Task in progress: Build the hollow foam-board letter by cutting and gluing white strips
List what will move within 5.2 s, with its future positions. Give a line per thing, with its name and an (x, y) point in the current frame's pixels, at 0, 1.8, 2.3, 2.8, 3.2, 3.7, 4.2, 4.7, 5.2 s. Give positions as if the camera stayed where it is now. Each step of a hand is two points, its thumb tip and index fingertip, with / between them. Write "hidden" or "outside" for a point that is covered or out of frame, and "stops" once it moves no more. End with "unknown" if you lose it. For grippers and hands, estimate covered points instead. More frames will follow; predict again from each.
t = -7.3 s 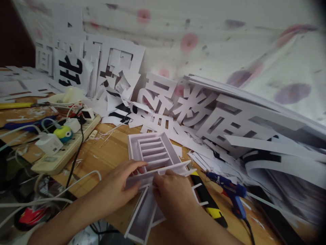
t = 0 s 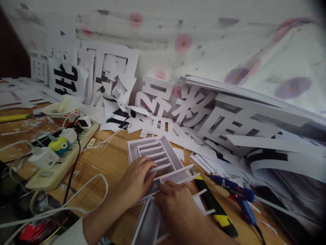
hollow white foam-board letter: (159, 177) hidden (164, 173) (163, 172) (159, 172) (158, 174) stops

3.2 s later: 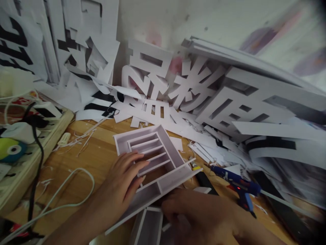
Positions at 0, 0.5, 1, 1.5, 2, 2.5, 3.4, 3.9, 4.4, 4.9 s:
hollow white foam-board letter: (155, 178) (154, 181) (155, 181) (154, 181) (154, 181) (157, 184) (165, 184) (161, 178) (144, 183) (134, 180)
left hand: (139, 177)/(150, 164) (139, 176)/(150, 166) (140, 176)/(150, 167) (141, 175)/(150, 167) (141, 176)/(150, 167) (155, 198)/(156, 168) (162, 187)/(162, 161) (163, 186)/(175, 160) (139, 186)/(170, 158) (128, 189)/(160, 157)
right hand: outside/(182, 232) (180, 236)/(183, 223) (180, 232)/(175, 229) (156, 205)/(159, 211) (156, 203)/(157, 207) (179, 190)/(178, 199) (231, 197)/(216, 190) (217, 219)/(198, 205) (221, 213)/(208, 207) (171, 145)/(172, 137)

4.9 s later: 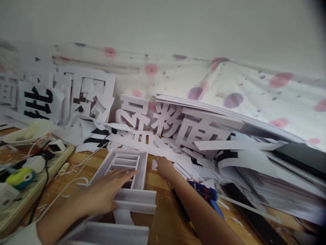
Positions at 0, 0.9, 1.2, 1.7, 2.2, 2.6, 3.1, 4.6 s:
hollow white foam-board letter: (117, 193) (113, 197) (112, 194) (115, 193) (114, 195) (114, 194) (114, 194) (133, 172)
small white foam square: (155, 165) (158, 185) (142, 203) (146, 204) (149, 207) (148, 207) (160, 204) (171, 241)
left hand: (112, 201)/(138, 173) (119, 197)/(131, 179) (124, 207)/(139, 183) (136, 209)/(151, 193) (137, 207)/(149, 191) (137, 212)/(150, 188) (119, 187)/(115, 192) (122, 178)/(151, 164)
right hand: (153, 166)/(154, 160) (162, 181)/(154, 175) (145, 212)/(139, 203) (153, 218)/(143, 204) (158, 213)/(151, 214) (155, 214)/(152, 217) (165, 205)/(163, 204) (178, 236)/(172, 224)

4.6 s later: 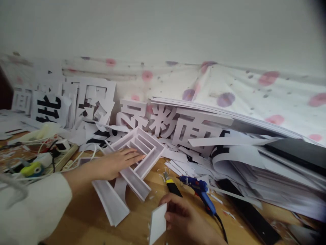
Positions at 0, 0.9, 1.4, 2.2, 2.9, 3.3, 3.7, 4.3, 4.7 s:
hollow white foam-board letter: (127, 165) (127, 177) stops
small white foam square: (158, 223) (137, 240) (140, 225) (120, 224) (121, 222) (119, 224) (120, 222) stops
left hand: (118, 170)/(144, 157) (129, 179)/(131, 163) (118, 179)/(120, 168) (119, 183)/(120, 169) (107, 218)/(107, 205) (109, 233)/(108, 225) (110, 232)/(109, 221) (109, 232)/(108, 211) (109, 231)/(104, 206)
right hand: (163, 216)/(160, 208) outside/(138, 232) (150, 226)/(141, 228) (127, 218)/(120, 219) (134, 214)/(125, 213) (130, 217)/(120, 217) (136, 214)/(120, 216) (133, 212)/(128, 207) (134, 213)/(125, 206)

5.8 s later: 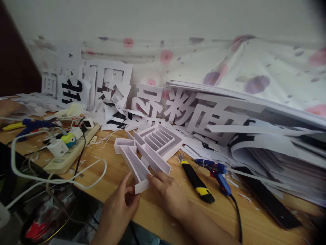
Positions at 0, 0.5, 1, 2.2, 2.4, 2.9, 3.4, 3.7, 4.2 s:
small white foam square: (142, 186) (142, 186) (142, 186) (142, 185) (143, 185) (143, 187) (167, 186) (179, 198) (177, 203)
left hand: (135, 193)/(131, 172) (135, 194)/(131, 174) (136, 193)/(130, 174) (134, 193)/(132, 174) (137, 190)/(133, 176) (132, 182)/(130, 173) (158, 191)/(147, 170) (173, 210)/(175, 186) (175, 215)/(174, 205)
right hand: (155, 183)/(144, 176) (156, 185)/(144, 177) (155, 183)/(145, 176) (153, 183)/(145, 176) (153, 183)/(145, 176) (152, 182)/(145, 178) (175, 189)/(177, 197) (180, 200)/(186, 211) (197, 186)/(193, 174)

